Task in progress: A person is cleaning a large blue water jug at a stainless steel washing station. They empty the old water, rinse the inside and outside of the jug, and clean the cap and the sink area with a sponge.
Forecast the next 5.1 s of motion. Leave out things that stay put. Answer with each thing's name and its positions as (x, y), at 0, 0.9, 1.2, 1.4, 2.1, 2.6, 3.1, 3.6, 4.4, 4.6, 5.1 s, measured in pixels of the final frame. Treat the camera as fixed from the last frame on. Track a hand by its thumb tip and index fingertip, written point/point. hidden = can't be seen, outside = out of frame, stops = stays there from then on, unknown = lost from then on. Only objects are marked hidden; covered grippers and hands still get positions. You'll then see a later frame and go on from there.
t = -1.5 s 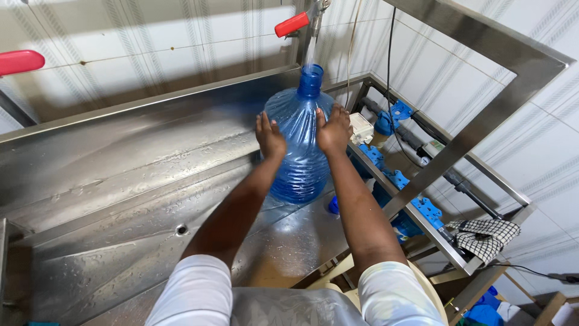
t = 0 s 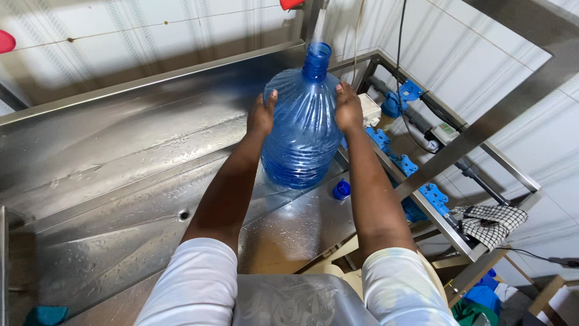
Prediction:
large blue water jug: (301, 125) (308, 125) (315, 126) (315, 126) (309, 127) (306, 137) (306, 137) (306, 137) (312, 128) stops
blue-green sponge: (47, 315) (47, 315) (47, 315) (47, 315) (47, 315) outside (109, 266) (292, 173) (299, 178) (336, 168) (303, 208)
left hand: (282, 82)/(265, 87) (285, 83)/(268, 88) (298, 114)/(284, 87) (326, 153)/(271, 117) (292, 195)/(274, 150) (95, 286)/(56, 293) (116, 260)/(115, 268) (286, 170)/(283, 150) (339, 123)/(306, 66) (339, 125)/(303, 67) (345, 126)/(304, 67)
right hand: (335, 75)/(337, 74) (347, 85)/(357, 104) (352, 108)/(372, 101) (337, 145)/(360, 126) (293, 180)/(352, 146) (272, 206)/(277, 189) (249, 229)/(244, 214) (291, 170)/(295, 168) (294, 181)/(295, 181) (333, 169)/(333, 172) (329, 165)/(326, 169)

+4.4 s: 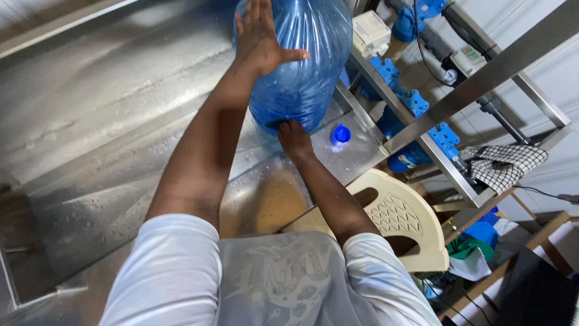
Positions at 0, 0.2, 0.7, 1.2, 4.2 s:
large blue water jug: (297, 62) (296, 58) (297, 60) (300, 60) (393, 122)
blue-green sponge: (281, 124) (322, 110) (288, 157) (274, 165) hidden
left hand: (324, 53)/outside (323, 56)/outside (330, 57)/outside (322, 52)/outside (477, 300)/(521, 315)
right hand: (278, 127)/(278, 127) (320, 112)/(320, 115) (316, 107)/(313, 112) (264, 173)/(266, 146) outside

